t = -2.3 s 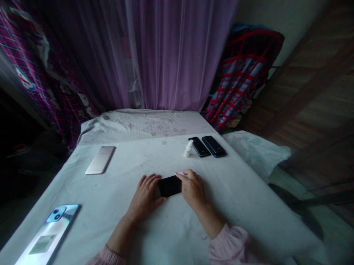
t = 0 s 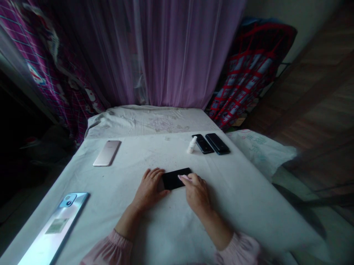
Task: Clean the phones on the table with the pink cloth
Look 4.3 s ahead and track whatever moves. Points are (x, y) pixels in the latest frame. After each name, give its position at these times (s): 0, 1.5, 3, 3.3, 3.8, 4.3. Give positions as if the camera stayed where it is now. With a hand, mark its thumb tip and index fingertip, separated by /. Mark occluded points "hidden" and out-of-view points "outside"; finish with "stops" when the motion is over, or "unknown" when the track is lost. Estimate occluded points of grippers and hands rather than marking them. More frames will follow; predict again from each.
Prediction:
small pink cloth: (184, 177) (191, 172) (186, 169) (169, 173) (169, 180) (168, 175)
right hand: (186, 181)/(179, 176) (193, 175)/(186, 171) (186, 171)/(180, 168) (169, 177)/(165, 174) (169, 183)/(163, 180) (169, 179)/(162, 176)

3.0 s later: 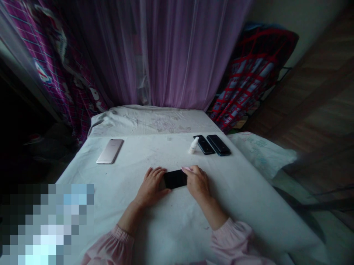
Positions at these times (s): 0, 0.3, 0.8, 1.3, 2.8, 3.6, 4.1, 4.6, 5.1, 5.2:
small pink cloth: (187, 169) (170, 172) (170, 179) (170, 174) (190, 167) (173, 185) (195, 180) (193, 169) (169, 174) (171, 173)
right hand: (187, 171)/(181, 168) (171, 176)/(166, 173) (170, 182)/(164, 179) (170, 178)/(164, 175) (190, 170)/(184, 167) (173, 190)/(167, 185) (198, 185)/(189, 179) (194, 172)/(187, 167) (169, 178)/(164, 175) (171, 177)/(166, 174)

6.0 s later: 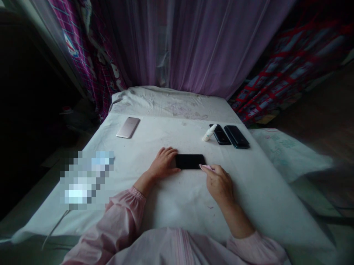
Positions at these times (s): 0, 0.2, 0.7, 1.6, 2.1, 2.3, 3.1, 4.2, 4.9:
small pink cloth: (207, 167) (202, 157) (203, 157) (181, 156) (199, 155) (181, 157) (186, 167) (207, 157) (207, 157)
right hand: (208, 171)/(200, 166) (204, 160)/(197, 156) (205, 160)/(198, 156) (180, 159)/(175, 156) (200, 158)/(194, 154) (182, 159)/(177, 155) (187, 170)/(180, 164) (208, 162)/(202, 154) (208, 162)/(202, 154)

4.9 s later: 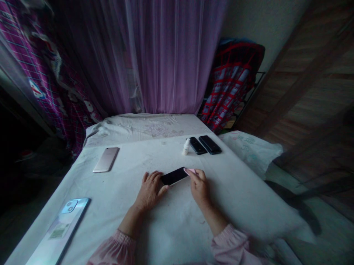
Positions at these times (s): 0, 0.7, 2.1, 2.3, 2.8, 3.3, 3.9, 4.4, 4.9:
small pink cloth: (190, 171) (189, 170) (185, 166) (186, 167) (188, 164) (173, 173) (173, 172) (186, 165) (188, 163)
left hand: (168, 186)/(165, 176) (171, 192)/(165, 174) (158, 188)/(161, 176) (158, 185)/(159, 177) (165, 180)/(169, 174) stops
right hand: (192, 176)/(185, 169) (193, 173)/(187, 169) (190, 171)/(185, 165) (188, 172)/(183, 166) (192, 170)/(185, 162) (177, 178)/(170, 171) (177, 176)/(169, 170) (190, 169)/(183, 164) (191, 169)/(184, 163)

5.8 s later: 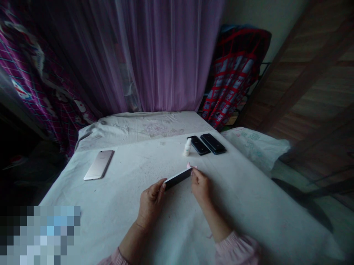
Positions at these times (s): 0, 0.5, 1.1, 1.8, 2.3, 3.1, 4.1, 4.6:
black-screen smartphone: (178, 179) (177, 179) (165, 181) (177, 179) (176, 180) (180, 180) (169, 183) (170, 184)
small pink cloth: (189, 167) (190, 169) (191, 166) (188, 169) (186, 170) (186, 172) (168, 178) (180, 172)
left hand: (164, 185)/(167, 181) (164, 188)/(167, 183) (156, 185)/(156, 181) (170, 187)/(174, 181) (169, 187)/(173, 180) (173, 185)/(174, 180) (159, 191)/(161, 186) (160, 191)/(164, 185)
right hand: (194, 172)/(189, 166) (194, 175)/(189, 170) (195, 172)/(190, 164) (192, 178)/(184, 167) (188, 179)/(179, 169) (191, 177)/(182, 169) (173, 184)/(164, 177) (186, 177)/(176, 171)

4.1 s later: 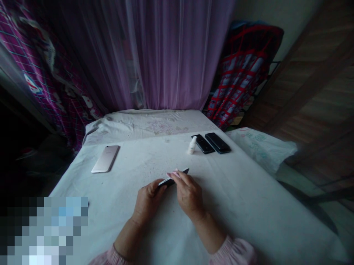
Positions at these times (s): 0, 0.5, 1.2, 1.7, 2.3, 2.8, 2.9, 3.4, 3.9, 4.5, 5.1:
small pink cloth: (173, 174) (185, 169) (186, 168) (166, 181) (191, 167) (187, 169) (185, 170) (180, 167) (181, 169) (184, 175) (183, 176)
left hand: (164, 186)/(166, 181) (165, 186)/(169, 181) (165, 187)/(167, 183) (165, 186)/(166, 185) (154, 179)/(156, 178) (171, 196)/(162, 177) (170, 195)/(162, 177) (167, 189)/(162, 174) stops
right hand: (178, 180)/(169, 173) (190, 174)/(181, 168) (192, 173)/(182, 167) (171, 188)/(161, 181) (196, 171)/(191, 165) (193, 172)/(188, 167) (191, 170)/(186, 165) (184, 170)/(177, 167) (185, 171)/(177, 170) (188, 177)/(179, 175) (188, 178)/(178, 176)

